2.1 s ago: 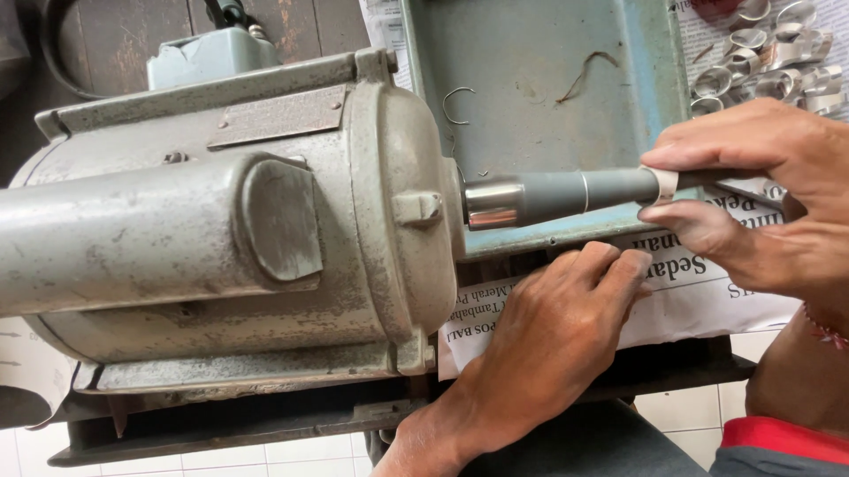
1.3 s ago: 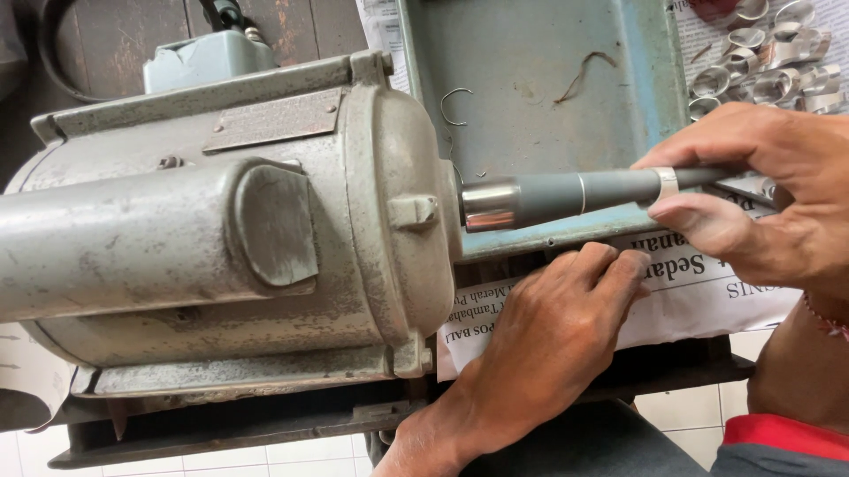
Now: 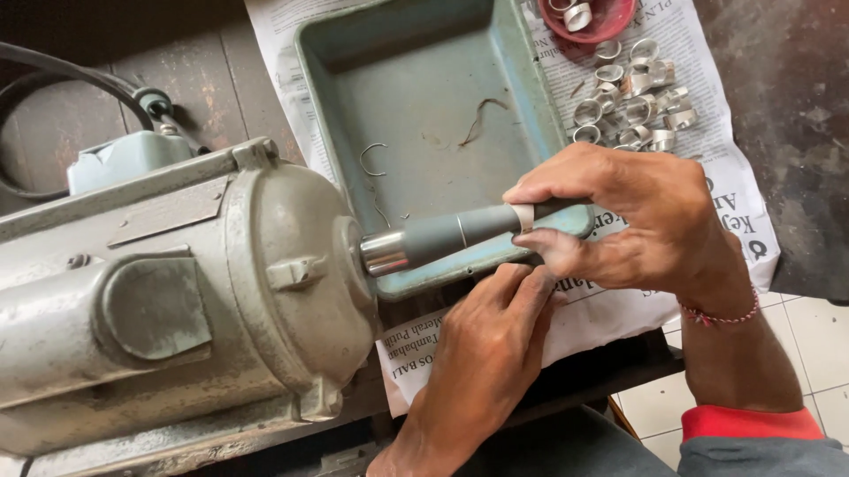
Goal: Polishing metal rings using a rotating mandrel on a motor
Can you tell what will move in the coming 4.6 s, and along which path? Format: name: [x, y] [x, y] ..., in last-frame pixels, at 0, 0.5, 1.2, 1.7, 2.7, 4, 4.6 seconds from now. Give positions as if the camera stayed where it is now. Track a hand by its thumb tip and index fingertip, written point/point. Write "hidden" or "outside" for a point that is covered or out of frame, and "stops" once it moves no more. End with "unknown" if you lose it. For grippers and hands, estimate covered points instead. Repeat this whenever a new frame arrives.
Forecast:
wide silver ring: [524, 217] [525, 218] [576, 205] [623, 234] [548, 278] [597, 253] [609, 185]
left hand: [552, 294]/[556, 276] [546, 293]/[552, 284] [551, 298]/[556, 280] [568, 295]/[567, 265] [559, 303]/[548, 268] [566, 305]/[574, 277] [571, 316]/[576, 285]
right hand: [515, 241]/[522, 193] [516, 240]/[522, 190] [555, 212]/[582, 176] [605, 257]/[639, 199] [556, 279]/[569, 264] [593, 278]/[605, 227] [603, 205]/[611, 164]

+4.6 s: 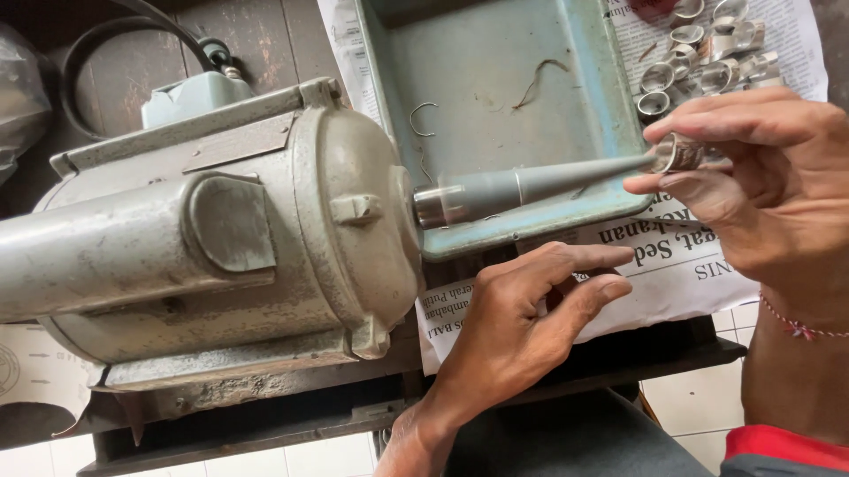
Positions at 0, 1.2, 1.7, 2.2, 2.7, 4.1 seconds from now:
wide silver ring: [677, 154] [588, 179] stops
left hand: [625, 286]/[632, 256] [619, 290]/[629, 264] [619, 292]/[627, 269] [616, 290]/[624, 270] [615, 289]/[622, 263] [619, 288]/[617, 264]
right hand: [668, 175]/[682, 131] [579, 194]/[588, 156] [574, 191]/[585, 151] [578, 197]/[582, 146] [578, 193]/[580, 148] [578, 184]/[576, 147]

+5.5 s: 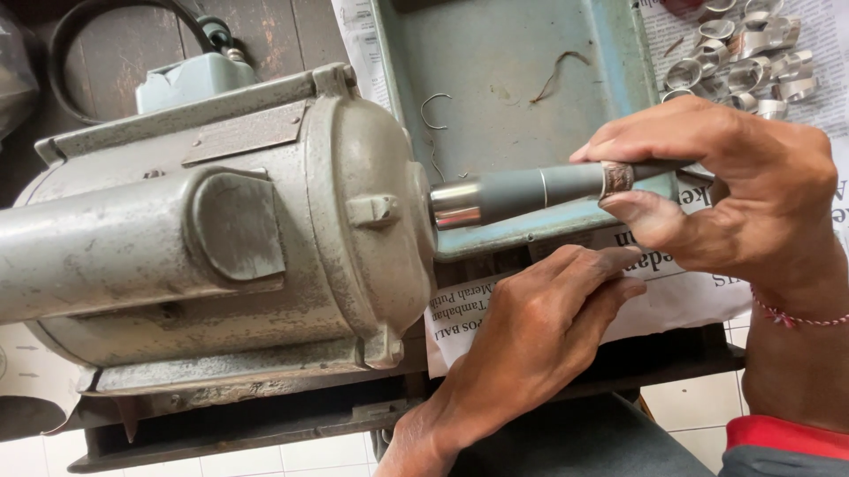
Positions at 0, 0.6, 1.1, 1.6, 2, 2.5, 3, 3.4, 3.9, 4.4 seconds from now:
wide silver ring: [616, 179] [617, 181] [613, 177] [637, 176] [754, 169] [650, 256] [637, 264] [636, 264] [654, 252] [719, 167]
left hand: [637, 288]/[640, 258] [636, 287]/[636, 258] [632, 285]/[636, 260] [637, 286]/[641, 254] [640, 283]/[645, 241] [637, 274]/[633, 241] [608, 260]/[626, 240] [604, 256]/[620, 245] [604, 255]/[619, 238] [601, 256]/[616, 245]
right hand: [601, 194]/[609, 149] [597, 196]/[615, 150] [600, 186]/[600, 155] [614, 182]/[632, 141] [723, 175]/[732, 150] [661, 247]/[672, 239] [677, 282]/[688, 260] [650, 279]/[661, 242] [659, 268]/[698, 230] [699, 188]/[746, 145]

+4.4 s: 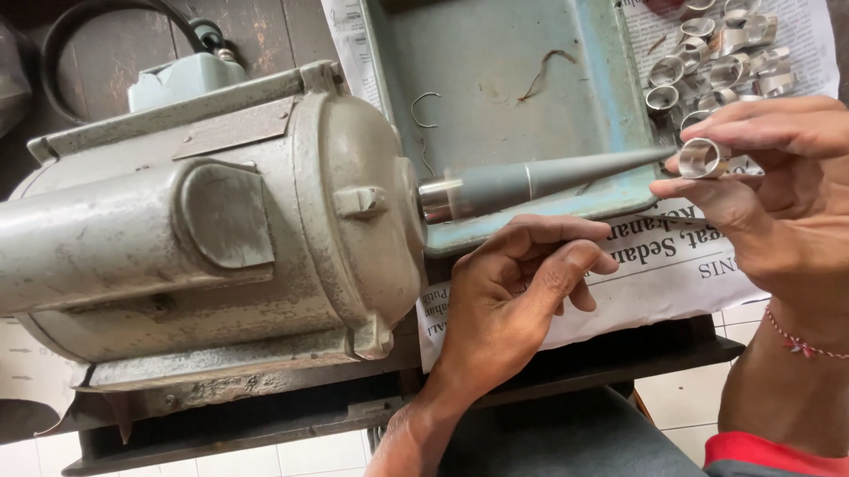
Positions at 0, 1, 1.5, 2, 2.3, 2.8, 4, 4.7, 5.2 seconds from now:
wide silver ring: [702, 159] [627, 165] [620, 162] [628, 164] [627, 163] [626, 160] [632, 164] stops
right hand: [683, 180]/[727, 137] [622, 181]/[632, 151] [616, 170]/[629, 150] [618, 179]/[644, 152] [619, 174]/[640, 159] [621, 161]/[628, 153] [615, 177]/[632, 162] [613, 170]/[638, 161] [616, 175]/[639, 158]

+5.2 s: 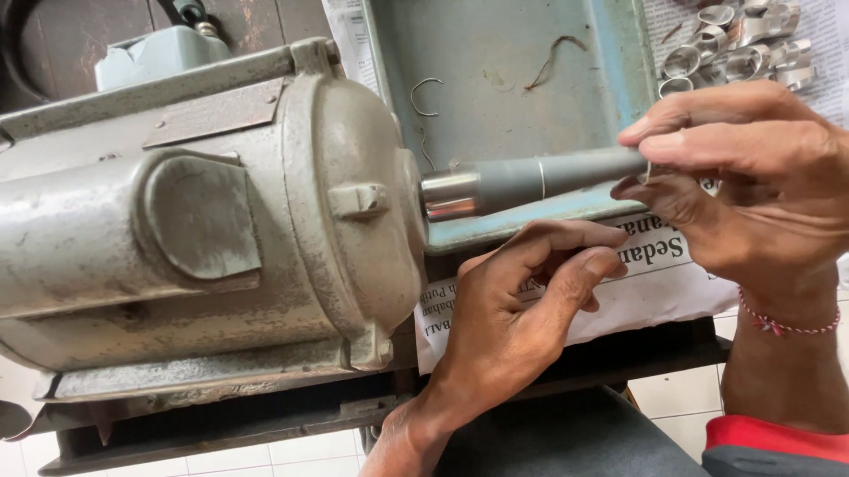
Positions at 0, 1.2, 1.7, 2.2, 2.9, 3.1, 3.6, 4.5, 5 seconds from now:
wide silver ring: [647, 162] [671, 163] [648, 164] [634, 164] [693, 157] [728, 163] [702, 180] [655, 251] [687, 206]
left hand: [603, 252]/[620, 248] [614, 263]/[625, 243] [618, 271]/[626, 247] [624, 277]/[625, 252] [622, 273]/[627, 245] [622, 271]/[628, 243] [623, 264]/[627, 228] [647, 277]/[649, 243] [634, 262]/[641, 237]
right hand: [629, 171]/[655, 154] [640, 182]/[689, 142] [617, 177]/[674, 152] [611, 163]/[667, 154] [643, 173]/[724, 127] [672, 182]/[741, 139] [662, 197]/[732, 151] [665, 256]/[672, 227] [681, 230]/[722, 190]

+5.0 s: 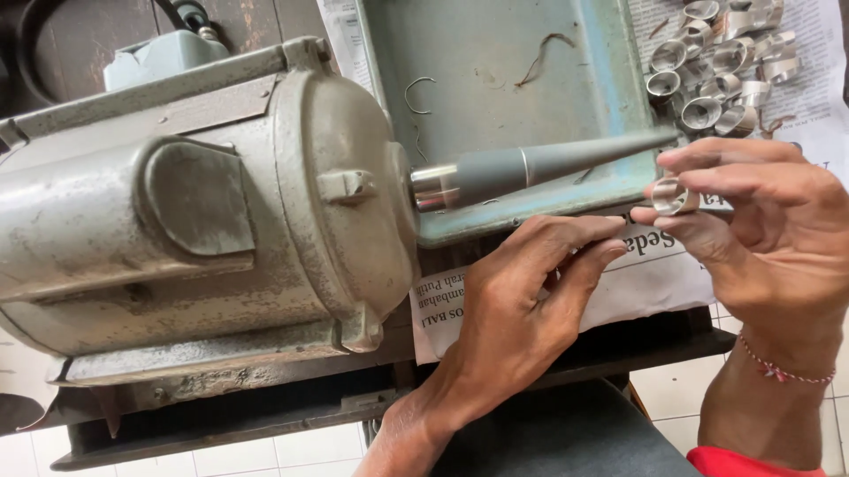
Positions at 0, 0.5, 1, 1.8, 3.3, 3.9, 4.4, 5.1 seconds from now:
wide silver ring: [673, 196] [676, 151] [651, 152] [632, 152] [642, 152] [635, 148] [690, 148] [689, 146]
right hand: [667, 219]/[705, 179] [648, 177]/[701, 130] [629, 169]/[675, 130] [613, 165]/[652, 129] [619, 157]/[654, 140] [607, 150]/[653, 130] [665, 151]/[693, 131] [664, 148]/[711, 134]

